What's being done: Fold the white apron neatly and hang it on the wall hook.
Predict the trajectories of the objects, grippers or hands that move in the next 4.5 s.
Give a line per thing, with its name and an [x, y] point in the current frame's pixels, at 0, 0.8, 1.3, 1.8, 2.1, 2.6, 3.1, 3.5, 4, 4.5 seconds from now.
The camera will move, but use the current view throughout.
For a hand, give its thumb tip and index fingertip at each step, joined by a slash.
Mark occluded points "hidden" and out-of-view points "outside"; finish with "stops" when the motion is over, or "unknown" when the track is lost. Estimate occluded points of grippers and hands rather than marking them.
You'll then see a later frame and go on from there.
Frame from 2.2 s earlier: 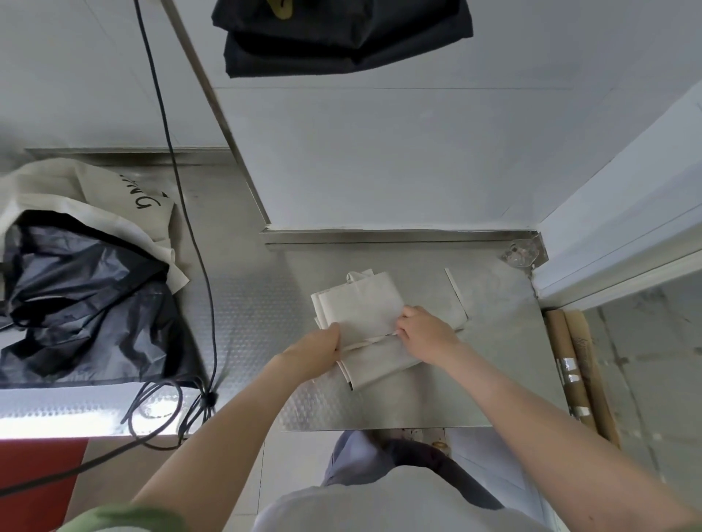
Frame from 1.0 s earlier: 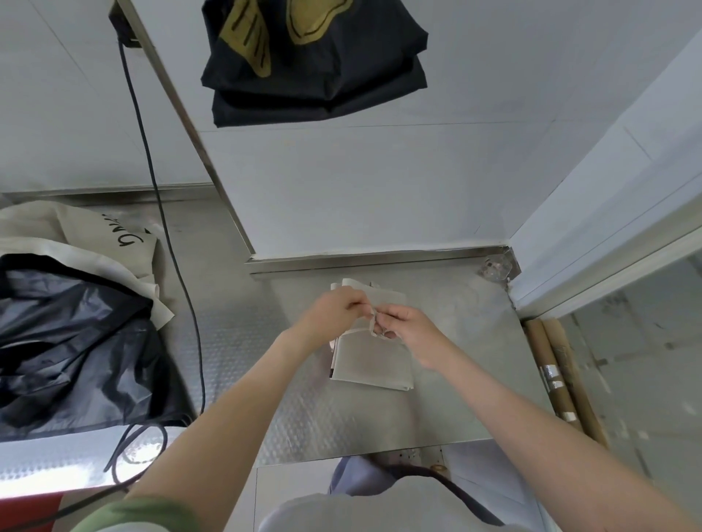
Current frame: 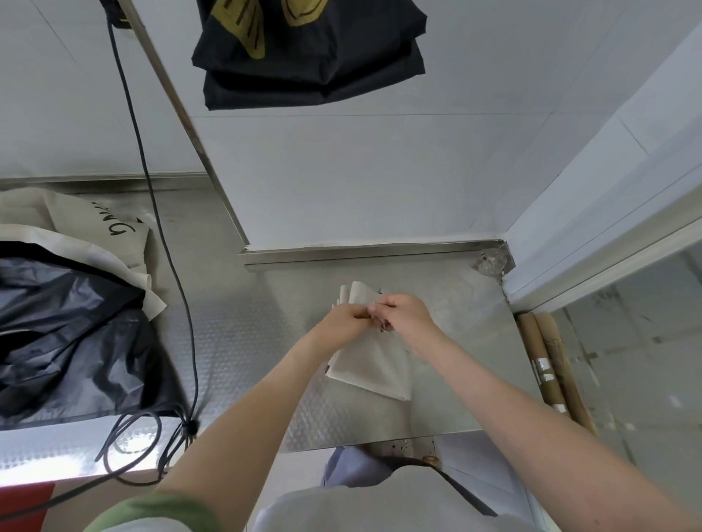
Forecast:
folded white apron: [372, 342] [387, 342] [381, 346] [376, 349] [376, 348] [376, 343] [378, 341] [376, 340] [372, 342] [369, 339]
left hand: [377, 320]/[385, 327] [371, 308]/[378, 315] [360, 315]/[365, 330] [377, 312]/[380, 331] [365, 307]/[375, 320] [369, 313]/[365, 317] [367, 333]/[376, 318] [358, 322]/[375, 319] [366, 324]/[375, 324] [346, 345]/[343, 350]
right hand: [372, 308]/[371, 321] [399, 309]/[387, 306] [400, 321]/[385, 315] [382, 325]/[370, 312] [378, 320]/[374, 309] [380, 317]/[376, 314] [380, 312]/[375, 315] [380, 323]/[374, 315] [380, 324]/[383, 310] [386, 331]/[388, 321]

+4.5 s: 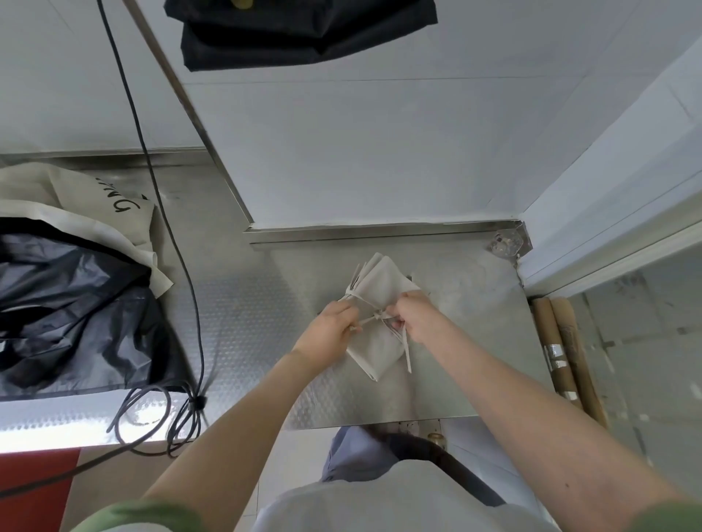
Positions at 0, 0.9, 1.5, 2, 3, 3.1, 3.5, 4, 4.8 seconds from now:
folded white apron: [375, 320] [372, 319] [373, 318] [393, 302] [411, 305] [410, 306] [409, 299] stops
left hand: [351, 326]/[348, 331] [341, 322]/[343, 330] [353, 297]/[351, 320] [375, 270]/[386, 241] [397, 301]/[374, 288] [395, 307]/[366, 300] [389, 298]/[388, 302] [385, 309]/[402, 315] [390, 269]/[393, 274]
right hand: [393, 313]/[395, 303] [392, 317]/[385, 323] [371, 335]/[387, 322] [407, 287]/[412, 260] [445, 301]/[448, 303] [443, 301]/[449, 300] [451, 288]/[453, 289] [427, 275]/[430, 247] [457, 277]/[455, 269]

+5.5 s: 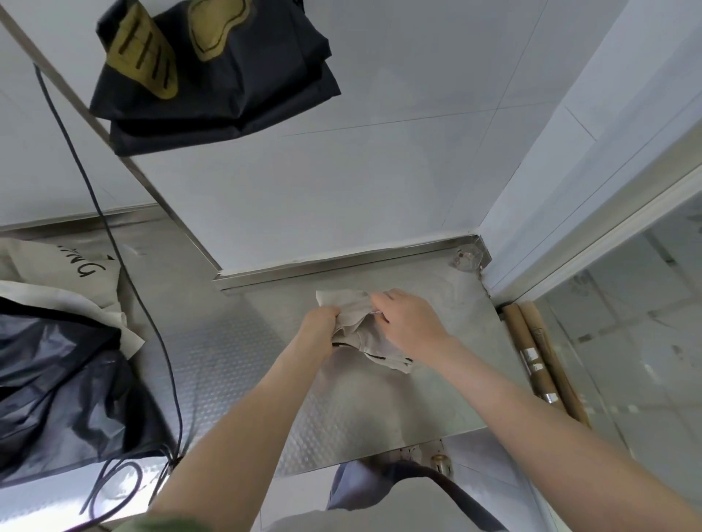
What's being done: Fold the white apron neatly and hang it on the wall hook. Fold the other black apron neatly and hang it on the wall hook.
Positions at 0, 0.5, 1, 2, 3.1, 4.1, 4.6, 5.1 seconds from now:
folded white apron: [361, 328] [362, 318] [374, 318] [365, 283] [440, 142] [430, 160] [423, 131] [423, 131]
left hand: [341, 313]/[343, 315] [352, 312]/[348, 298] [356, 322]/[377, 299] [399, 231]/[381, 243] outside [445, 28]/[450, 41] [302, 287]/[312, 292] [15, 452]/[18, 421]
right hand: [380, 308]/[380, 308] [377, 337]/[368, 324] [394, 315]/[388, 303] [407, 260]/[390, 237] outside [464, 34]/[464, 38] [328, 270]/[320, 270] [108, 402]/[129, 377]

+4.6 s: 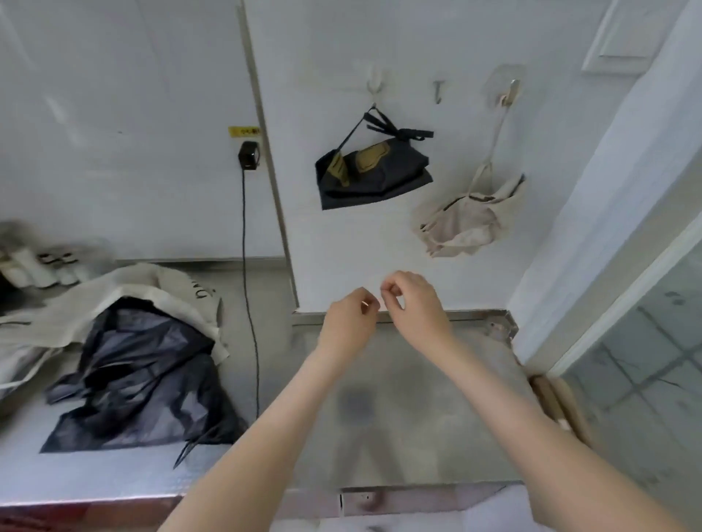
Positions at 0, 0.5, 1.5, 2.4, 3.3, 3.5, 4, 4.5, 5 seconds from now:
black apron with gold utensil print: [143, 378] [143, 378] [141, 322] [379, 425] [404, 456] [370, 468] [356, 449] [366, 453] [387, 436]
left hand: [370, 302]/[376, 308] [125, 419]/[128, 397] [123, 309]/[116, 304] [364, 352]/[377, 351] [346, 246]/[357, 275] [336, 241]/[352, 270] [406, 402]/[382, 314] [362, 311]/[380, 307] [314, 286]/[297, 299]
right hand: [388, 293]/[383, 292] [201, 389]/[214, 377] [124, 282]/[130, 289] [403, 349]/[403, 350] [450, 372]/[442, 339] [420, 424]/[424, 379] [440, 325]/[425, 339] [415, 408]/[422, 371] [491, 378]/[510, 409]

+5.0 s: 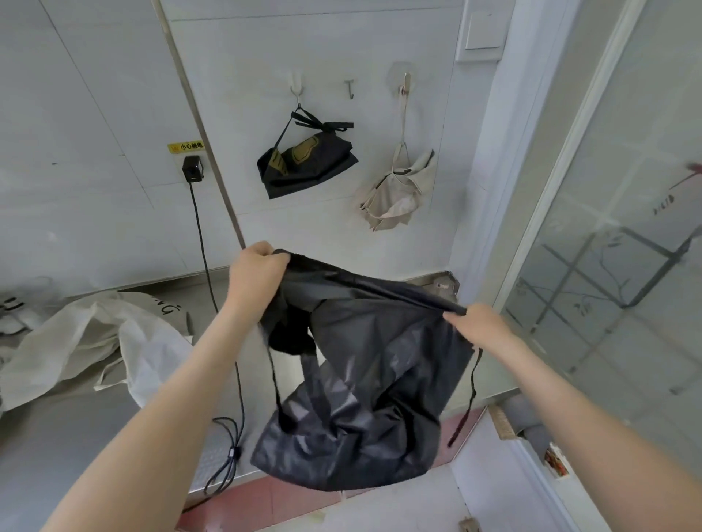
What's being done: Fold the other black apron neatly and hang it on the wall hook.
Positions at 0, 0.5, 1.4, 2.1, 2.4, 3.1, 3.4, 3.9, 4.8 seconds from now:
black apron with gold utensil print: [367, 373] [380, 368] [343, 367] [363, 365] [362, 369] [362, 373] [357, 370] [354, 379] [347, 400]
left hand: [285, 254]/[272, 265] [294, 354]/[296, 338] [348, 410]/[335, 368] [363, 394]/[350, 350] [351, 387]/[332, 340] [345, 385]/[320, 342] [353, 346]/[341, 301] [330, 324]/[341, 311] [341, 293]/[335, 313]
right hand: [444, 311]/[462, 332] [457, 255]/[456, 270] [365, 336]/[358, 297] [381, 326]/[377, 283] [375, 336]/[373, 316] [412, 328]/[390, 310] [376, 310]/[379, 309] [423, 367]/[411, 342] [336, 359]/[330, 364]

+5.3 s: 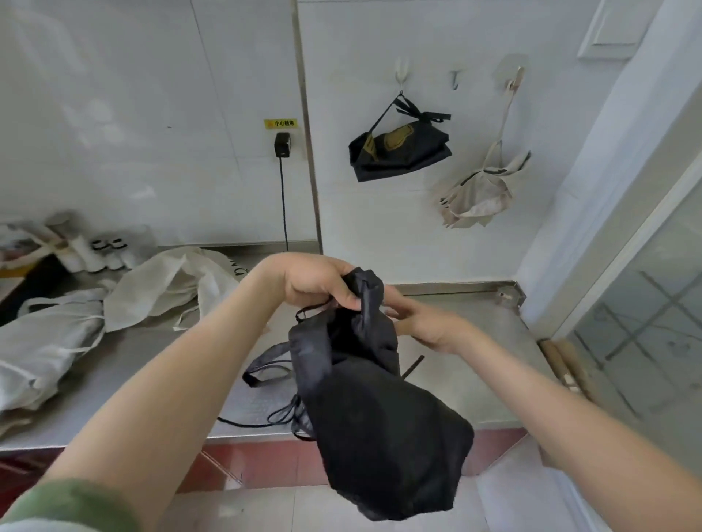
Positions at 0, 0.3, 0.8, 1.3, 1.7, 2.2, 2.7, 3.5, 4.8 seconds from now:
black apron with gold utensil print: [373, 400] [314, 393] [384, 368] [382, 351] [406, 345] [475, 405] [473, 491] [381, 503] outside
left hand: [359, 318]/[384, 316] [298, 311]/[303, 298] [415, 247]/[400, 265] [391, 227]/[383, 252] [378, 244]/[375, 261] [432, 293]/[415, 295] [442, 321]/[452, 342] [345, 299]/[365, 317] [445, 356]/[429, 378]
right hand: [373, 337]/[349, 292] [369, 301]/[375, 302] [434, 311]/[437, 267] [441, 279]/[436, 276] [521, 220]/[512, 231] [633, 223]/[615, 255] [681, 311]/[653, 319] [564, 415]/[544, 407] [555, 435]/[552, 434]

